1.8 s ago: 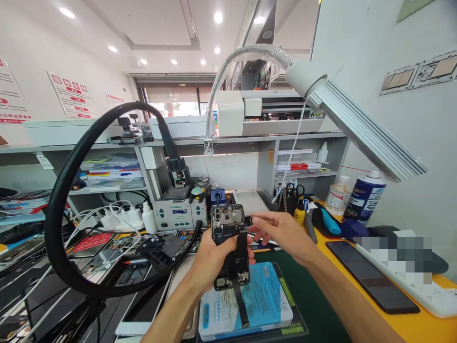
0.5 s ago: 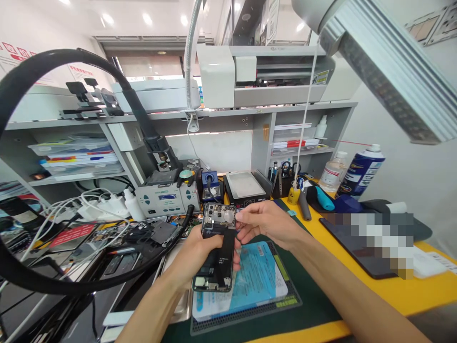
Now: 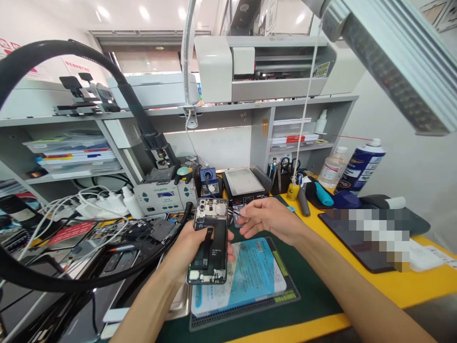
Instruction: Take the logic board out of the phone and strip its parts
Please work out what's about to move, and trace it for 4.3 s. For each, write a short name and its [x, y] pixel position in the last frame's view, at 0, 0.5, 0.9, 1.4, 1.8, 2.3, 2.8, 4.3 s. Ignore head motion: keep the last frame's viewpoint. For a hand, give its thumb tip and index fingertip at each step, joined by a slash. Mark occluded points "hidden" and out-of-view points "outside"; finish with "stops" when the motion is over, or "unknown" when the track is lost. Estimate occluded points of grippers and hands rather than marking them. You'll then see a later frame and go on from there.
opened black phone chassis: [209, 241] [201, 240] [199, 238] [203, 239] [207, 239] [213, 239] [211, 240] [197, 236]
small SIM card tray: [239, 215] [258, 246] stops
phone logic board: [213, 210] [209, 211] [206, 208] [208, 209] [210, 209] [212, 210] [212, 209] [225, 219]
metal tweezers: hidden hidden hidden hidden [260, 181] [272, 211] [256, 216] [286, 235]
left hand: [227, 228]/[232, 224] [222, 235]/[224, 220] [218, 235]/[221, 219] unknown
right hand: [238, 212]/[235, 218] [250, 235]/[256, 241] [277, 218]/[278, 220] [262, 211]/[261, 207] [261, 197]/[261, 199] [248, 213]/[250, 212] [269, 224]/[281, 228] [230, 199]/[222, 201]

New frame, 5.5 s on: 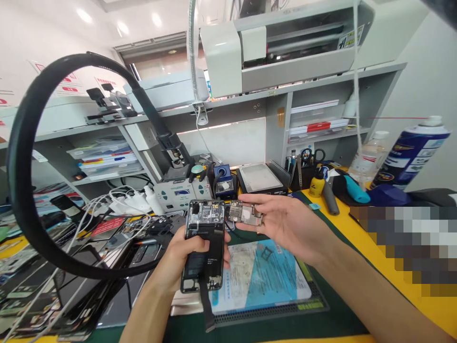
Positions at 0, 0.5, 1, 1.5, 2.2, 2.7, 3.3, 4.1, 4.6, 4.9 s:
opened black phone chassis: [204, 245] [207, 246] [205, 255] [206, 274] [200, 299] [198, 305] [207, 284] [217, 281] [220, 276] [220, 276]
phone logic board: [244, 214] [246, 216] [251, 212] [251, 212] [249, 215] [248, 216] [249, 217] [250, 216] [246, 220] [241, 225]
left hand: [211, 246]/[223, 235] [211, 248]/[221, 236] [215, 259]/[229, 250] [221, 272]/[234, 256] [223, 282]/[235, 276] [220, 285]/[226, 270] [219, 263]/[216, 250] [228, 254]/[222, 238] [226, 254]/[225, 241] [222, 248]/[223, 251]
right hand: [252, 205]/[244, 194] [253, 209]/[243, 201] [254, 202]/[247, 193] [250, 204]/[245, 193] [249, 206]/[243, 194] [250, 206]/[247, 194] [250, 206]/[246, 195] [256, 197]/[249, 194] [252, 222]/[235, 201] [245, 232]/[228, 199]

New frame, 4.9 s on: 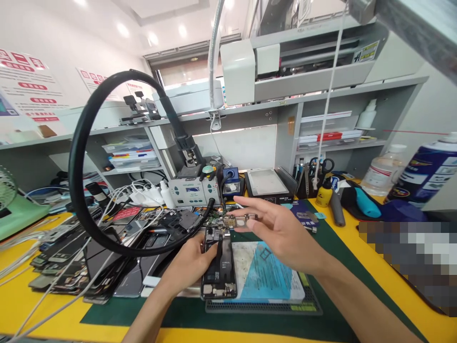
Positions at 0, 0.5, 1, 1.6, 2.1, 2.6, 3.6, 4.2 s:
opened black phone chassis: [219, 262] [219, 263] [221, 266] [220, 267] [224, 281] stops
phone logic board: [241, 220] [242, 220] [247, 218] [247, 215] [244, 223] [242, 228] [227, 234] [215, 228]
left hand: [223, 242]/[224, 246] [217, 244]/[206, 255] [218, 247]/[206, 259] [218, 246]/[204, 262] [208, 244]/[203, 260] [214, 241]/[208, 228] [221, 238]/[218, 232] [207, 225]/[230, 237]
right hand: [244, 226]/[232, 197] [246, 224]/[231, 195] [252, 226]/[246, 189] [245, 213]/[249, 183] [250, 224]/[240, 201] [253, 204]/[243, 206] [249, 211]/[225, 229] [241, 214]/[233, 211]

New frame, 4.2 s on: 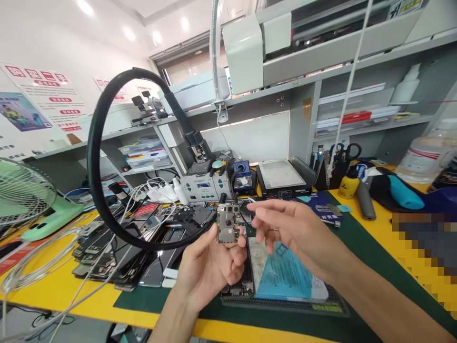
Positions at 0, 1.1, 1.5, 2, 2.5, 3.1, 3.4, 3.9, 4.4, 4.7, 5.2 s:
phone logic board: [228, 225] [234, 233] [242, 251] [243, 252] [242, 252] [241, 250] [238, 241] [234, 232] [226, 251] [225, 254] [226, 250]
left hand: [219, 222]/[244, 233] [228, 251]/[245, 244] [229, 267]/[234, 240] [232, 266]/[234, 239] [234, 267]/[235, 240] [235, 268]/[234, 242] [230, 259]/[230, 235] [224, 255]/[227, 232] [218, 257]/[213, 220] [219, 263]/[204, 225] [218, 259]/[204, 224]
right hand: [254, 210]/[246, 207] [248, 232]/[243, 235] [259, 234]/[241, 235] [257, 231]/[242, 231] [258, 230]/[247, 231] [257, 230]/[244, 230] [263, 238]/[240, 223] [249, 235]/[241, 231] [256, 256]/[237, 259] [254, 260]/[237, 245] [249, 262]/[240, 231]

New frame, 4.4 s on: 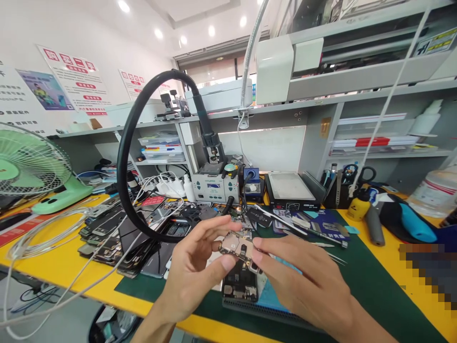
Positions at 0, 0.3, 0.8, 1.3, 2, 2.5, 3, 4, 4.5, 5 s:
phone logic board: [241, 251] [241, 254] [241, 250] [245, 237] [242, 236] [245, 238] [243, 238] [254, 221] [255, 220] [252, 224]
left hand: [234, 255]/[230, 219] [232, 261]/[223, 223] [232, 257]/[221, 222] [231, 242]/[229, 228] [232, 239]/[230, 232] [237, 246]/[235, 234] [236, 250]/[237, 225] [246, 237]/[248, 211] [252, 231]/[249, 211] [252, 230]/[248, 216]
right hand: [268, 260]/[252, 259] [265, 264]/[257, 245] [260, 265]/[258, 233] [259, 227]/[253, 237] [254, 230]/[252, 235] [255, 234]/[255, 240] [256, 232]/[253, 238] [264, 218]/[264, 225] [266, 217]/[264, 225] [262, 221]/[260, 228]

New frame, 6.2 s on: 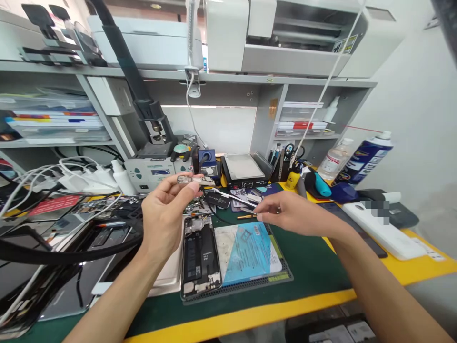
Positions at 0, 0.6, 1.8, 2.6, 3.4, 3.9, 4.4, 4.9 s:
phone logic board: [195, 180] [198, 179] [200, 191] [211, 200] [210, 203] stops
metal tweezers: hidden hidden [270, 171] [282, 214] [242, 222] [246, 220] [249, 227] [256, 231]
left hand: [195, 179]/[192, 173] [186, 185]/[181, 178] [204, 193]/[204, 187] [207, 200]/[209, 194] [211, 206]/[210, 196] [206, 202]/[210, 195] [212, 207]/[212, 198] [220, 211]/[208, 195]
right hand: [257, 216]/[255, 219] [257, 217]/[258, 217] [246, 193]/[250, 189] [244, 213]/[242, 200] [242, 241]/[229, 215] [241, 249]/[239, 235] [247, 244]/[240, 226] [253, 242]/[242, 221]

